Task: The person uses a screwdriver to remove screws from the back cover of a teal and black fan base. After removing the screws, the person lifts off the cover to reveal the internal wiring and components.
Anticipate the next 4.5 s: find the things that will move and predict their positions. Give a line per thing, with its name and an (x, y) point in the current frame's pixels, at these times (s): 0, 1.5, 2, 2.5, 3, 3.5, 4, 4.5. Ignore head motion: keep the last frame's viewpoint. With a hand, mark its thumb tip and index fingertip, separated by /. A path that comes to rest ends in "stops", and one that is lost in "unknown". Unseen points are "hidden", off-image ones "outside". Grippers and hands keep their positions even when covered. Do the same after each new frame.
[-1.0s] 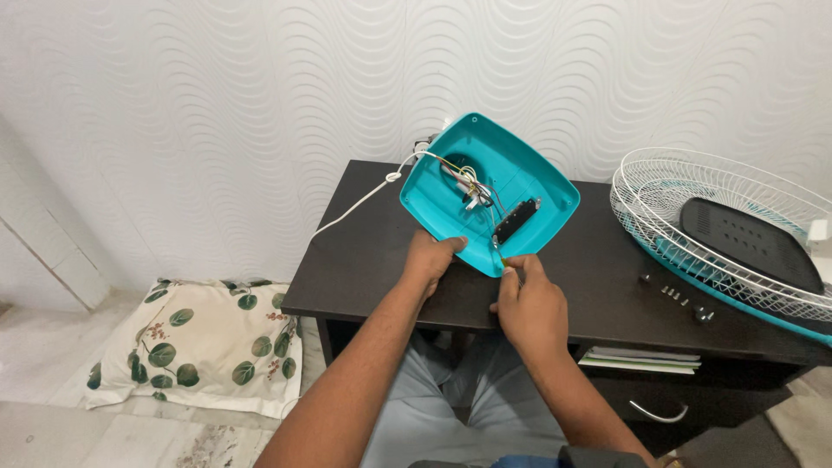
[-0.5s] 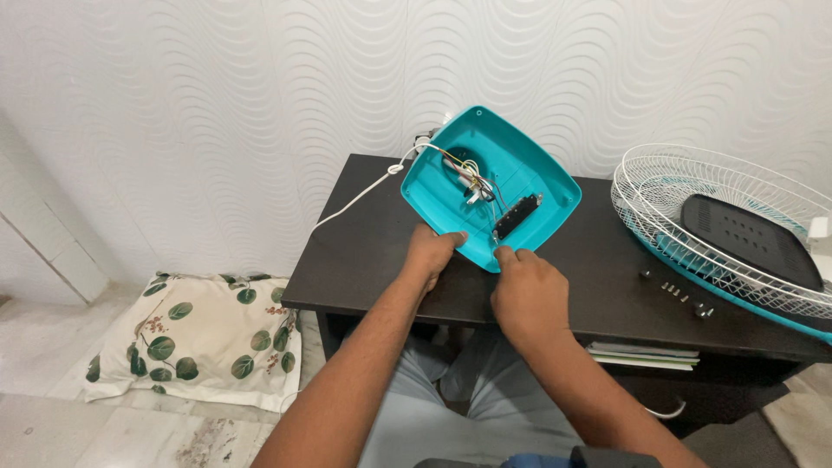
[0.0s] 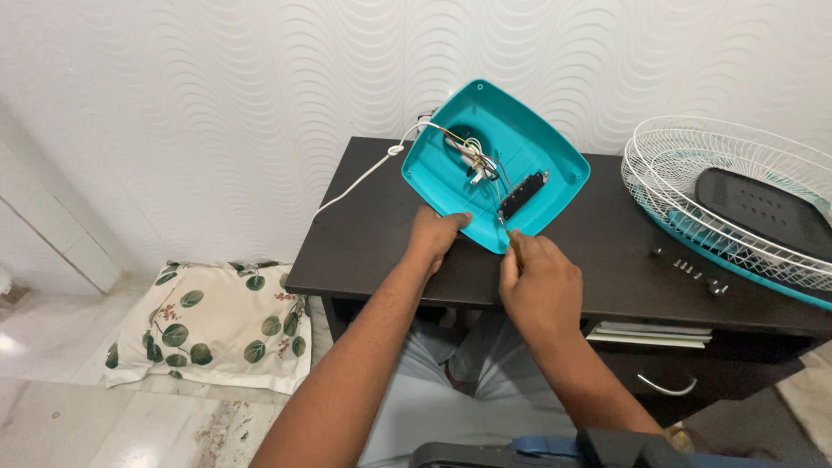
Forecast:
yellow-handled screwdriver: (508, 238) (513, 247) (515, 251) (517, 254) stops
left hand: (468, 216)/(465, 209) (469, 213)/(467, 209) (469, 214)/(466, 210) (469, 214)/(466, 210) (469, 214)/(467, 212) (446, 188)/(422, 202) (490, 215)/(495, 203) (496, 224)/(504, 215)

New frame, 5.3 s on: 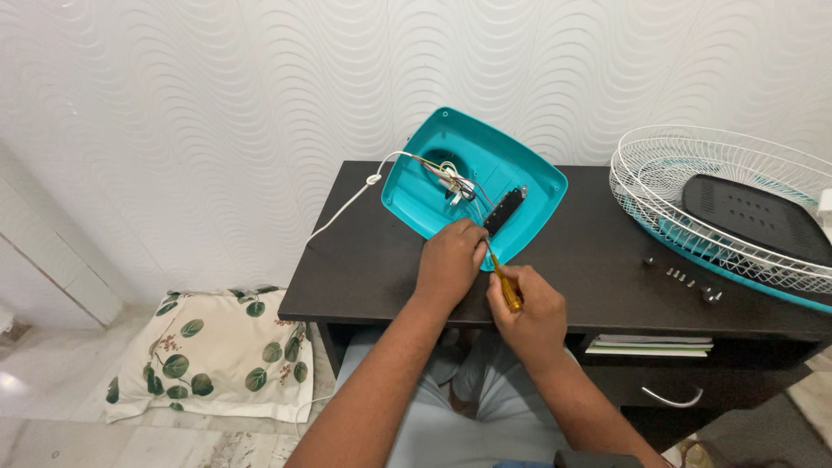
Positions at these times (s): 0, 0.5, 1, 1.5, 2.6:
left hand: (485, 243)/(484, 236) (486, 243)/(482, 237) (481, 244)/(474, 243) (475, 242)/(468, 242) (476, 237)/(467, 250)

